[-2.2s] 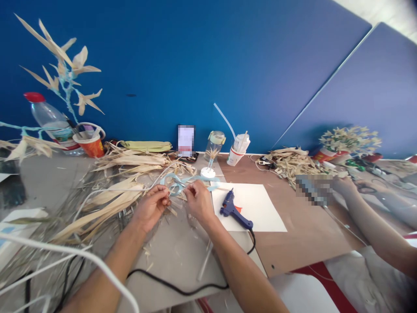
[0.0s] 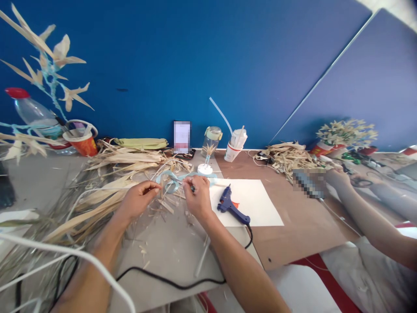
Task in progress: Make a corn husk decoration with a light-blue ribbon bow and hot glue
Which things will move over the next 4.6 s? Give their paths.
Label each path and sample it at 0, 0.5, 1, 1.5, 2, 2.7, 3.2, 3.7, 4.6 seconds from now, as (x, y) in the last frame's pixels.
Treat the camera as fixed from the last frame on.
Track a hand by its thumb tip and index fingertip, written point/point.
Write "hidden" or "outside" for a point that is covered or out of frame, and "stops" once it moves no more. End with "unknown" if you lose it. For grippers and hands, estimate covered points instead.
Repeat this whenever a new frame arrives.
small bunch of thin corn husk strips: (180, 183) (184, 183) (184, 183) (178, 183) (172, 192) (179, 188) (176, 189) (178, 185) (166, 191)
left hand: (164, 192)/(163, 189) (164, 203)/(165, 200) (161, 202)/(169, 203) (166, 192)/(171, 195) (164, 190)/(172, 187) (167, 202)/(161, 207) (165, 203)/(160, 208) (167, 212)/(168, 213) (165, 186)/(162, 188)
right hand: (186, 183)/(183, 186) (188, 182)/(185, 184) (188, 183)/(185, 185) (182, 185)/(182, 187) (174, 197)/(175, 199) (181, 189)/(181, 192) (179, 191)/(179, 193) (180, 190)/(179, 192) (172, 198)/(173, 200)

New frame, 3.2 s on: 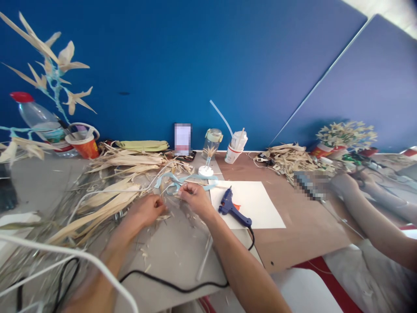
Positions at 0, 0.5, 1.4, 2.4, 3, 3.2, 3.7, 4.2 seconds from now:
small bunch of thin corn husk strips: (177, 191) (180, 187) (167, 193) (177, 191) (179, 189) (178, 191) (179, 189) (180, 188)
left hand: (166, 205)/(161, 210) (168, 215)/(169, 215) (166, 188)/(163, 190) (160, 211)/(162, 215) (152, 195)/(148, 198) (151, 194)/(148, 198) (150, 192)/(155, 192) (166, 192)/(165, 192)
right hand: (181, 193)/(180, 195) (181, 192)/(180, 194) (173, 200)/(174, 202) (181, 191)/(180, 195) (182, 190)/(181, 193) (180, 192)/(179, 195) (182, 190)/(181, 193) (183, 189)/(182, 191)

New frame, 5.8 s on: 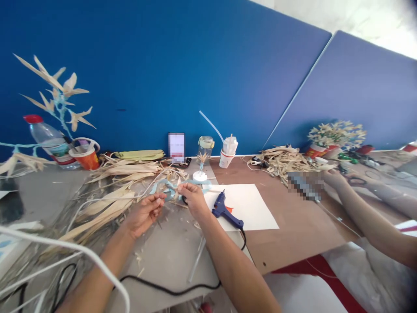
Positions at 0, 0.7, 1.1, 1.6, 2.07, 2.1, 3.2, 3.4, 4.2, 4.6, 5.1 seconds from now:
small bunch of thin corn husk strips: (176, 189) (175, 193) (173, 196) (171, 197) (172, 201) (172, 201) (173, 201) (172, 200) (167, 192) (165, 191) (166, 194)
left hand: (165, 201)/(165, 197) (175, 203)/(175, 199) (175, 202)/(174, 200) (173, 203)/(172, 201) (172, 204)/(174, 203) (172, 204)/(175, 203) (172, 206)/(174, 206) (172, 206)/(174, 206) (167, 200)/(164, 199) stops
right hand: (178, 189)/(178, 191) (176, 190)/(176, 193) (175, 191)/(176, 195) (175, 196)/(175, 199) (178, 200)/(174, 202) (178, 200)/(175, 202) (178, 201)/(175, 204) (178, 201)/(174, 204) (183, 186)/(184, 186) (177, 188)/(178, 187) (225, 202)/(225, 202)

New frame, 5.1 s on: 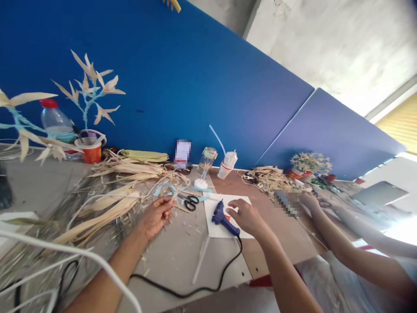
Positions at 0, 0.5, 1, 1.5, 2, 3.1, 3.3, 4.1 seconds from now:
blue hot glue gun: (222, 219) (222, 219) (225, 216) (228, 199) (203, 198) (198, 205) (196, 208) (197, 212)
small bunch of thin corn husk strips: (175, 197) (175, 197) (175, 197) (173, 197) (172, 195) (170, 200) (169, 202) (167, 206)
left hand: (175, 203)/(170, 201) (176, 202)/(171, 201) (175, 202)/(171, 201) (174, 201)/(169, 200) (173, 200)/(167, 199) (170, 205)/(165, 201) (168, 207)/(164, 203) (168, 209)/(164, 207)
right hand: (228, 209)/(227, 209) (229, 229)/(229, 222) (232, 223)/(229, 212) (226, 209)/(218, 206) (205, 205)/(195, 210) (198, 216)/(194, 218) (196, 220)/(194, 222) (198, 226)/(196, 221)

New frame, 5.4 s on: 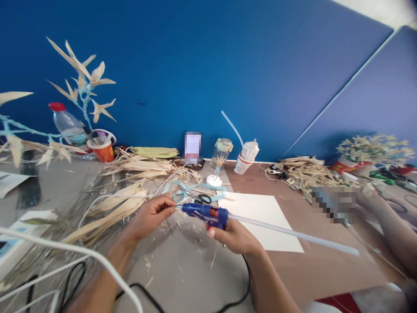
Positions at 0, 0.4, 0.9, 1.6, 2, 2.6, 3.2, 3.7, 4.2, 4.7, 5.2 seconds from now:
blue hot glue gun: (209, 214) (209, 214) (211, 212) (226, 192) (229, 191) (249, 218) (238, 234) (240, 231) stops
small bunch of thin corn husk strips: (177, 206) (177, 206) (177, 204) (173, 196) (172, 195) (174, 194) (178, 199) (181, 205) (183, 206) (186, 203) (185, 203)
left hand: (175, 207)/(176, 209) (175, 207)/(176, 209) (175, 207)/(176, 208) (173, 200)/(171, 201) (171, 200)/(168, 199) (174, 202)/(172, 201) (177, 206)/(176, 206) (182, 208)/(180, 210) (183, 211)/(185, 207) (182, 210)/(186, 203) (183, 207)/(186, 202)
right hand: (206, 230)/(207, 231) (205, 229)/(205, 230) (209, 229)/(202, 225) (221, 202)/(211, 204) (220, 196)/(217, 200) (244, 224)/(248, 224) (233, 216)/(231, 207) (178, 207)/(179, 201) (185, 203)/(184, 204) (188, 201)/(187, 202) (189, 200)/(187, 200)

